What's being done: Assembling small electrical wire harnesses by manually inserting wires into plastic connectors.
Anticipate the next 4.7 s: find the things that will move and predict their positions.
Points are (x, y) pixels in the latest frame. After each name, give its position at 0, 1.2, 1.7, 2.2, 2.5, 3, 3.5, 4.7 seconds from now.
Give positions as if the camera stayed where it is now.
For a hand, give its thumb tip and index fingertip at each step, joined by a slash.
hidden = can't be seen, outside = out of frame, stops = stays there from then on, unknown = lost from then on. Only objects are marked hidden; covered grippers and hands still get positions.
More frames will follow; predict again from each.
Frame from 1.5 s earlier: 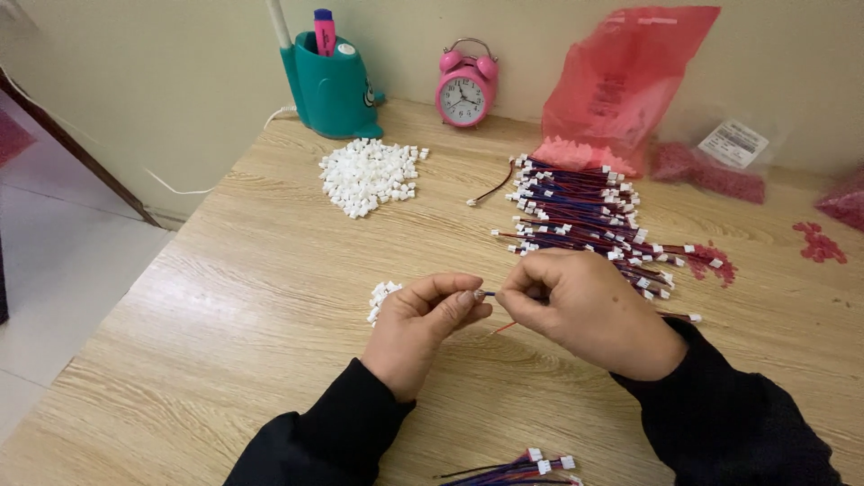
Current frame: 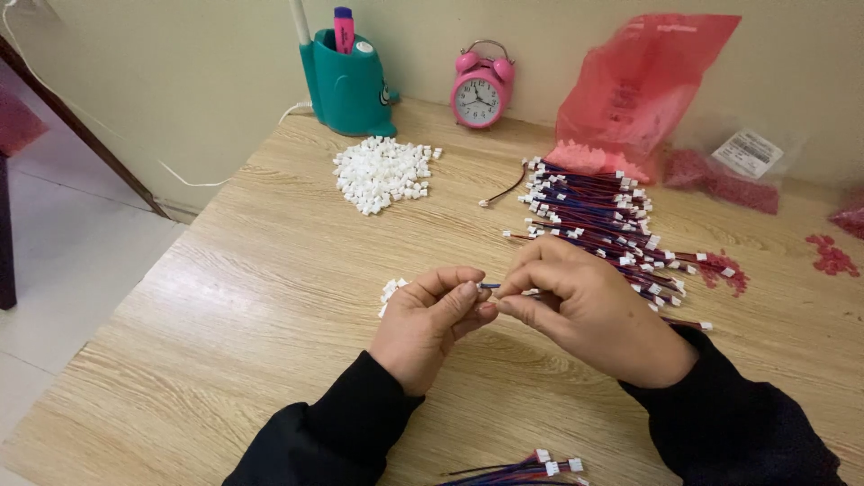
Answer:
red, blue and black wire harness: (497, 289) (503, 293) (500, 297) (544, 309) (544, 309) (544, 309) (544, 309) hidden
red, blue and black wire harness: hidden hidden hidden (493, 467) (493, 467) (493, 421) (537, 322) (489, 305)
left hand: (472, 285)/(479, 277) (476, 292)/(483, 282) (478, 296)/(484, 285) (486, 306)/(484, 267) (503, 348)/(505, 312) outside (513, 455)/(504, 408) (465, 310)/(469, 308)
right hand: (503, 300)/(502, 304) (503, 294)/(524, 305) (501, 296)/(513, 307) (557, 382)/(554, 363) (534, 462)/(535, 439) (530, 406)/(534, 407) (591, 323)/(592, 320) (513, 301)/(506, 283)

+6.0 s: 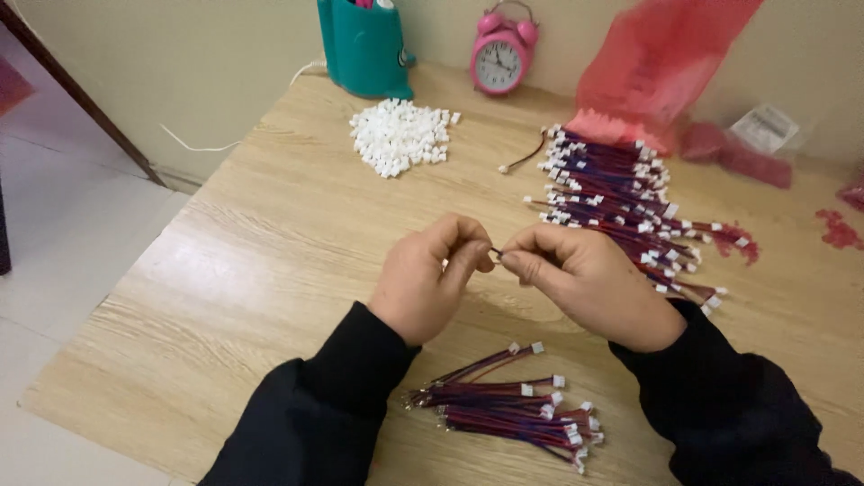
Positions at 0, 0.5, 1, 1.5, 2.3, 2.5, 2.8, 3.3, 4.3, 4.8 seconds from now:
small white plastic connector: hidden hidden hidden (478, 257) (490, 254) (493, 256) stops
left hand: (485, 244)/(489, 249) (455, 291)/(461, 277) (464, 283)/(459, 276) (471, 242)/(477, 229) (481, 257)/(483, 245) (486, 262)/(489, 246) (485, 265)/(491, 251) (493, 261)/(495, 260) (479, 256)/(487, 248) (484, 262)/(490, 251)
right hand: (507, 255)/(502, 260) (517, 259)/(507, 261) (509, 268)/(501, 271) (508, 270)/(501, 276) (513, 267)/(510, 274) (517, 268)/(516, 275) (519, 268)/(519, 277) (519, 267)/(517, 275) (518, 265)/(521, 273) (517, 265)/(523, 272)

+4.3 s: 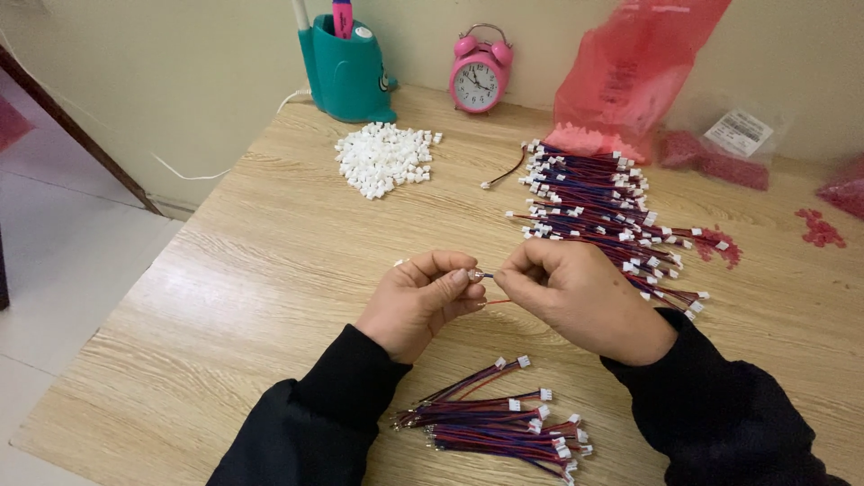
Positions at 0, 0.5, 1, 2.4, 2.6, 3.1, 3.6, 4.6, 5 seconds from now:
left hand: (464, 274)/(471, 265) (469, 279)/(475, 268) (470, 278)/(476, 268) (467, 277)/(474, 269) (466, 276)/(474, 268) (473, 281)/(479, 272) stops

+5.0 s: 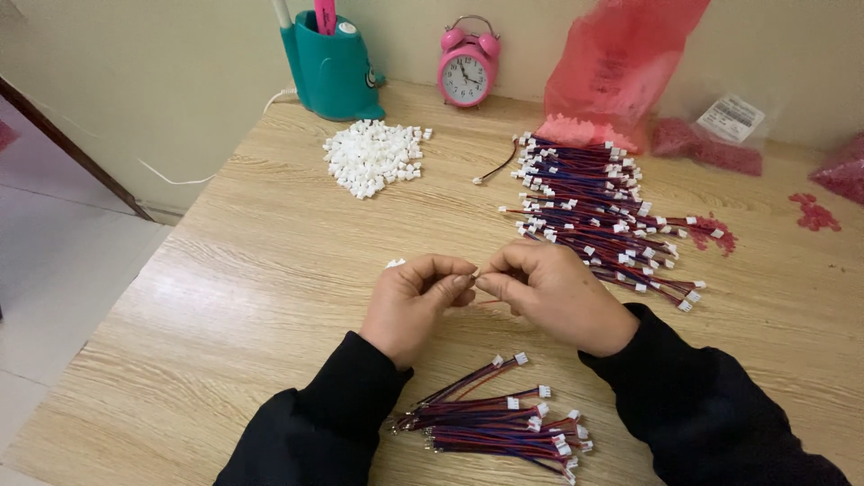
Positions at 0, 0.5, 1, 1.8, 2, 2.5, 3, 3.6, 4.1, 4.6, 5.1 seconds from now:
red, blue and black wire harness: (483, 279) (484, 278) (484, 276) (480, 264) (481, 264) (479, 265) (479, 268) (476, 271) (514, 285) (514, 285) (530, 248)
red, blue and black wire harness: (454, 383) (454, 383) (454, 383) (454, 383) (454, 383) (454, 383) (454, 383) (454, 383) (454, 383) (507, 348) (469, 286)
small white plastic connector: (474, 275) (472, 277) (472, 274) (463, 266) (463, 267) (462, 267) (463, 269) (466, 269) (476, 269) (482, 254) (488, 241)
left hand: (467, 279)/(471, 269) (463, 276)/(470, 265) (462, 273)/(467, 262) (455, 265)/(462, 258) (456, 266)/(463, 258) (456, 267)/(462, 259) (457, 268)/(463, 260) (462, 270)/(467, 261) (476, 279)/(482, 257) (518, 334)/(520, 314) (471, 290)/(475, 289)
right hand: (483, 281)/(483, 285) (486, 277)/(488, 280) (487, 274)/(485, 278) (489, 269)/(496, 275) (486, 267)/(495, 275) (485, 267)/(492, 276) (485, 264)/(493, 277) (475, 270)/(484, 277) (492, 357)/(487, 350) (527, 356)/(528, 341) (542, 275)/(536, 264)

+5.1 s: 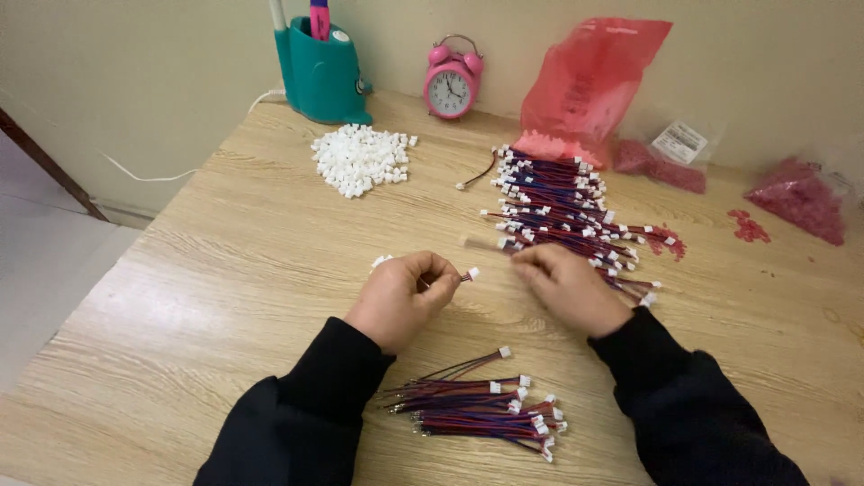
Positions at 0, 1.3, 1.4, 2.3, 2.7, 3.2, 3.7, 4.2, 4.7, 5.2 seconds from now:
red, blue and black wire harness: (452, 281) (473, 273) (478, 268) (473, 260) (472, 268) (477, 274) stops
left hand: (454, 285)/(457, 284) (448, 264)/(453, 269) (439, 251)/(448, 262) (449, 258)/(451, 262) (444, 259)/(448, 258) (432, 291)/(427, 280) (448, 265)/(449, 255) stops
right hand: (518, 273)/(512, 264) (481, 280)/(475, 282) (486, 276)/(482, 280) (481, 262)/(475, 253) (477, 269)/(470, 269) (482, 274)/(475, 277) (484, 272)/(479, 276) (484, 277)/(479, 282) stops

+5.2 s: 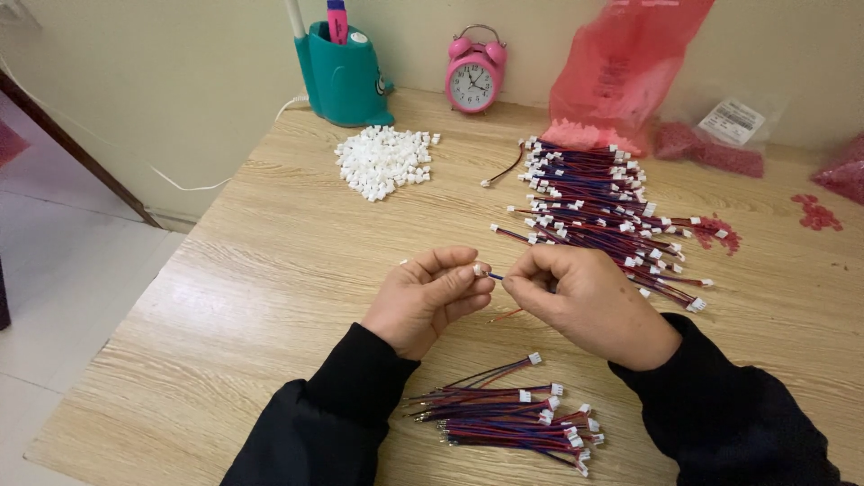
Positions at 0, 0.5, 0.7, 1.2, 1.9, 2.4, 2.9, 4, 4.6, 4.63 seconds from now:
small white plastic connector: (481, 270) (482, 274) (482, 274) (488, 281) stops
left hand: (473, 271)/(473, 258) (473, 274)/(479, 264) (474, 275)/(480, 265) (480, 281)/(484, 270) (482, 284)/(487, 273) (483, 282)/(488, 272) (488, 282)/(489, 276) (475, 277)/(483, 270) (481, 282)/(488, 271) (481, 282)/(487, 270)

